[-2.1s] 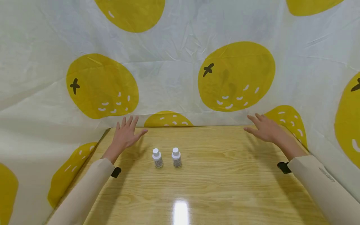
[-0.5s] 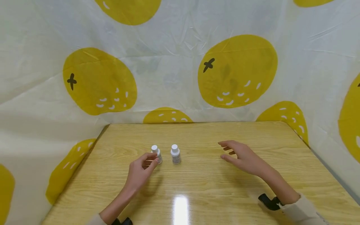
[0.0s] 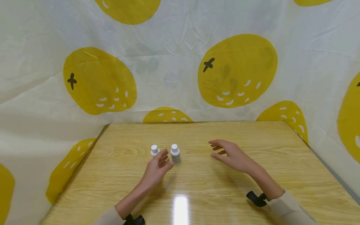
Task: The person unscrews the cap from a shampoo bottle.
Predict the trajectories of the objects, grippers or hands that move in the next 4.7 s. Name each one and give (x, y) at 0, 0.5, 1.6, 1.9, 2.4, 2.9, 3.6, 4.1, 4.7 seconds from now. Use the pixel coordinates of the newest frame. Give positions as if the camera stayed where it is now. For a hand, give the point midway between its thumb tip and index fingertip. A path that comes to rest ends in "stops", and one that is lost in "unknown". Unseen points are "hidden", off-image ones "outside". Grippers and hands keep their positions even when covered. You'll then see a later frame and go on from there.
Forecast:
small white shampoo bottle with cap: (175, 154) (175, 154) (183, 154) (187, 153) (190, 154) (192, 157) (192, 160) stops
left hand: (173, 156) (180, 154) (190, 153) (195, 153) (198, 154) (200, 158) (200, 162) stops
right hand: (213, 149) (208, 146) (202, 145) (199, 144) (197, 149) (199, 155) stops

